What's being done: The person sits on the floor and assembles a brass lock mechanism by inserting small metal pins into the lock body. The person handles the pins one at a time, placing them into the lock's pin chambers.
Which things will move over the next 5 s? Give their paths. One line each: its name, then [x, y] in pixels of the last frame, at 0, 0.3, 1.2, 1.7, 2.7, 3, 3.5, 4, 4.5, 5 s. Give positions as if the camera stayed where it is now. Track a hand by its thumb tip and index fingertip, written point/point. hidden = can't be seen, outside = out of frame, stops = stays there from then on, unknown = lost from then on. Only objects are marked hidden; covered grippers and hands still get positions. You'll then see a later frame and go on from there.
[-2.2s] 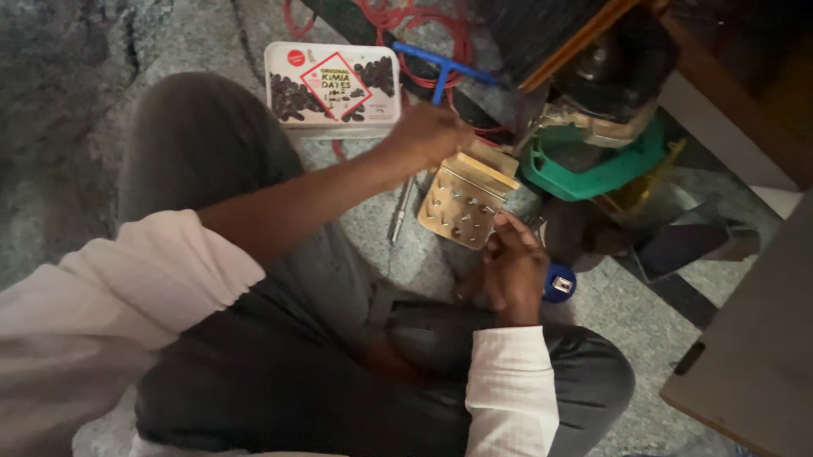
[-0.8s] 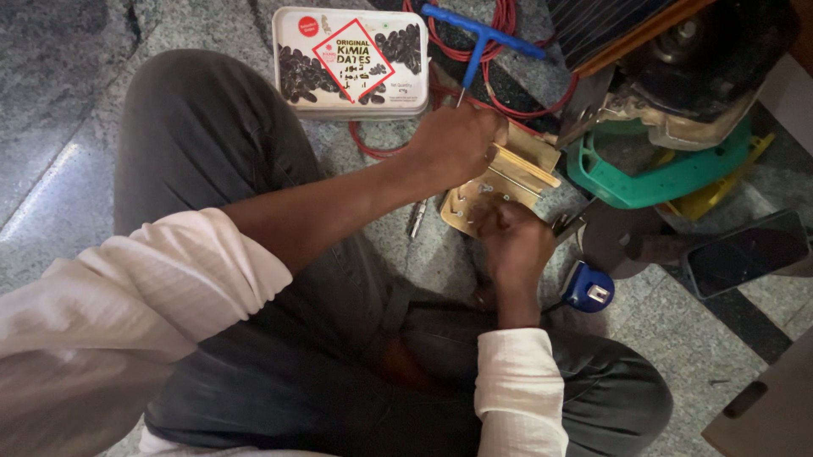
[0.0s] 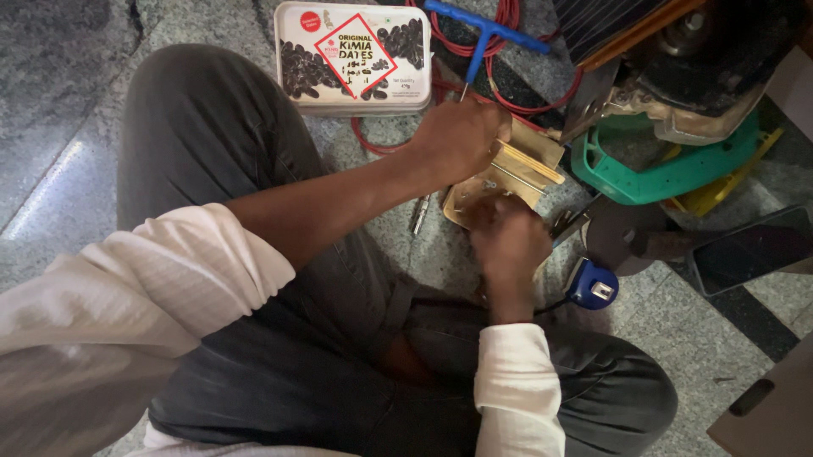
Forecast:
small metal pin: hidden hidden hidden hidden hidden hidden [573, 231] [529, 248] [541, 234] [532, 241]
left hand: [495, 148]/[498, 136] [491, 148]/[496, 138] [493, 148]/[497, 136] [491, 147]/[494, 135] [492, 147]/[494, 141] [492, 149]/[494, 141] [488, 174]/[519, 171] [516, 226]/[517, 225] [522, 220]/[525, 211] [525, 230]/[530, 226]
right hand: [479, 205]/[489, 203] [488, 204]/[495, 206] [486, 199]/[492, 205] [483, 202]/[491, 210] [479, 218]/[484, 223] [479, 222]/[477, 219] [577, 247]/[568, 242] [552, 257]/[543, 241] [558, 253]/[546, 236] [541, 255]/[536, 238]

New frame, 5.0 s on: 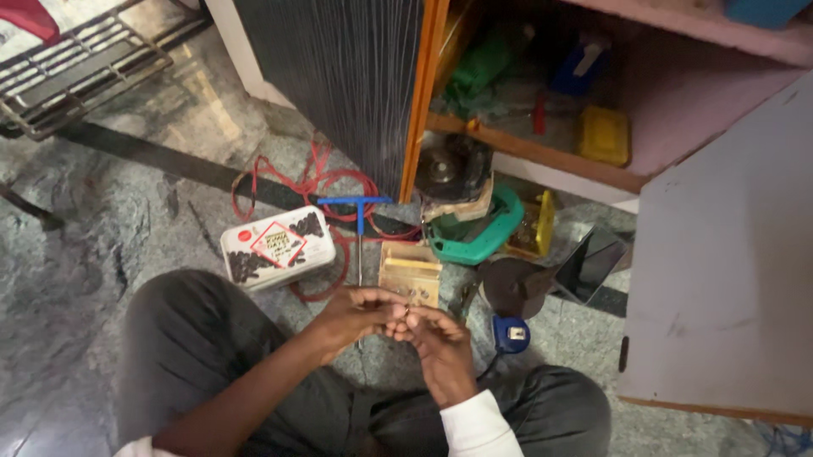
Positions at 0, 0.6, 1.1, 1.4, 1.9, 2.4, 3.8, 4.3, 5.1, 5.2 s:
small metal pin: [406, 312] [440, 328] [426, 327] [418, 326] [407, 325] [404, 321] hidden hidden hidden hidden
left hand: [395, 307]/[405, 303] [374, 268]/[371, 259] [393, 265]/[401, 250] [398, 260]/[404, 252] stops
right hand: [414, 319]/[408, 309] [442, 320]/[440, 313] [433, 334]/[421, 333] [425, 337]/[417, 327] [408, 331]/[407, 322] [416, 322]/[407, 319] [399, 310]/[402, 309] [400, 308]/[401, 309] [395, 310]/[395, 303] [398, 311]/[397, 304]

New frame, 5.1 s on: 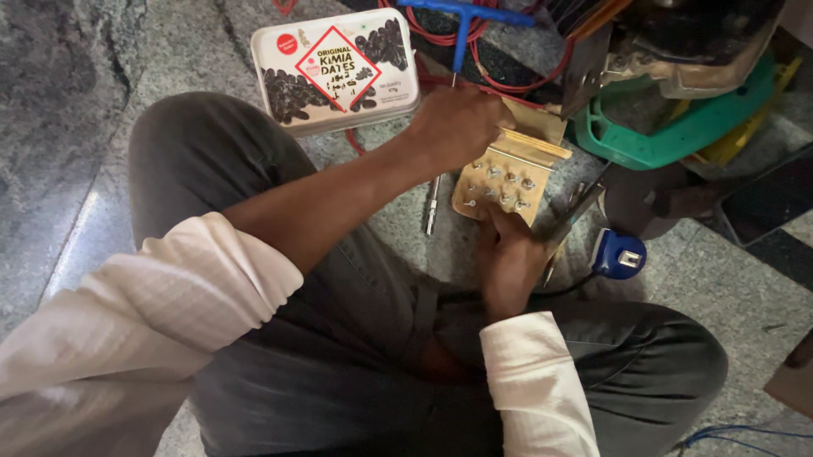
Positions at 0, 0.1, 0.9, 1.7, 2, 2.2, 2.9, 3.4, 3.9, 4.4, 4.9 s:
left hand: [497, 137]/[505, 127] [497, 137]/[505, 127] [500, 138]/[508, 127] [489, 140]/[501, 131] [497, 140]/[503, 122] [503, 137]/[508, 117] [514, 121]/[499, 112] [514, 123]/[498, 111] [512, 125]/[498, 111] [509, 124]/[492, 116] [507, 121]/[492, 113]
right hand: [486, 211]/[485, 201] [487, 212]/[487, 202] [487, 210]/[485, 203] [491, 211]/[494, 206] [617, 223]/[626, 210] [662, 181]/[668, 157] [672, 130]/[679, 128] [680, 130]/[684, 136] [718, 121]/[718, 119] [713, 97]/[715, 108] [704, 110]/[699, 120]

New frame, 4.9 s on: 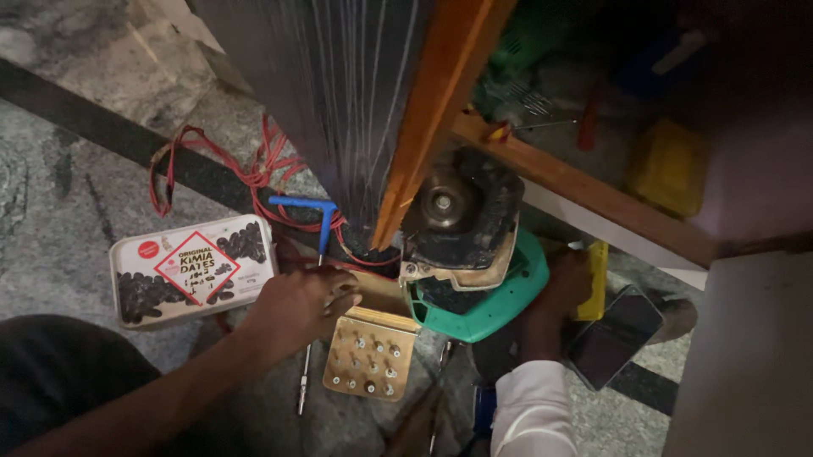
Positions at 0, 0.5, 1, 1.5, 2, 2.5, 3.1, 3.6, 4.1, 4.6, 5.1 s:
metal pin with a wide round head: hidden hidden [475, 385] [351, 428] [348, 430] [353, 417] hidden hidden hidden [330, 329] [345, 341]
left hand: [356, 301]/[350, 289] [358, 302]/[351, 286] [355, 305]/[362, 296] [355, 393]/[369, 403] [359, 401]/[373, 404] [351, 395]/[365, 390] [371, 358]/[373, 359] [369, 363]/[372, 364] [319, 319]/[328, 315] [331, 327]/[333, 326] [340, 329]/[346, 326]
right hand: [559, 255]/[560, 262] [561, 263]/[553, 269] [473, 397]/[481, 385] [355, 442]/[353, 422] [353, 454]/[355, 421] [350, 446]/[355, 426] [433, 349]/[432, 341] [500, 313]/[494, 308] [434, 375]/[433, 370] [334, 406]/[334, 370] [340, 362]/[336, 344]

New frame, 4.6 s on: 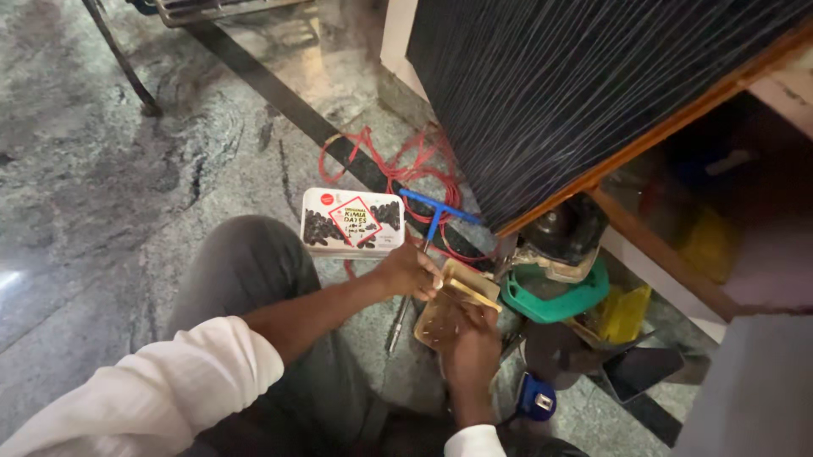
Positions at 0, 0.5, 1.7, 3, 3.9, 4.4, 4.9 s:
metal pin with a wide round head: [437, 283] [435, 301] [452, 295] hidden hidden hidden hidden
left hand: [439, 281]/[439, 282] [434, 291]/[438, 290] [448, 291]/[452, 291] [434, 284]/[423, 276] [432, 290]/[432, 278] stops
right hand: [443, 328]/[450, 303] [446, 304]/[446, 291] [463, 296]/[465, 288] [451, 300]/[453, 287] [444, 296]/[439, 282] stops

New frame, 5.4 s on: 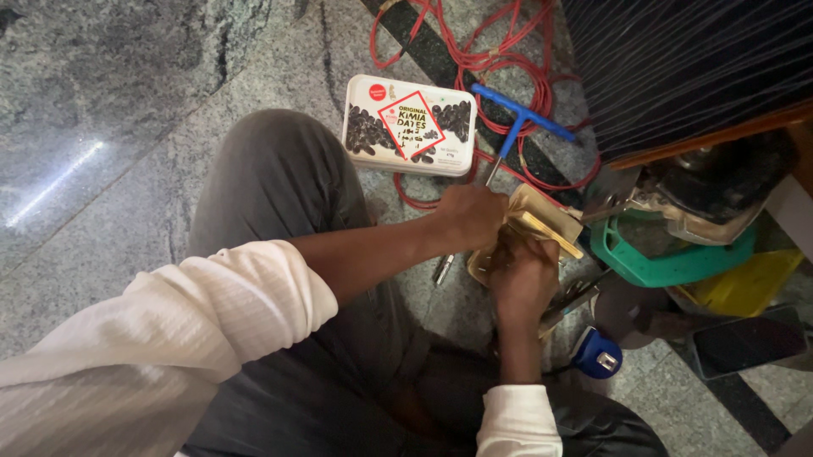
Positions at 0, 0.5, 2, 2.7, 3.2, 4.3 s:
right hand: [503, 246]/[501, 229] [501, 241]/[501, 224] [506, 245]/[504, 228] [504, 242]/[504, 232] [504, 244]/[503, 236] [494, 259]/[500, 255]

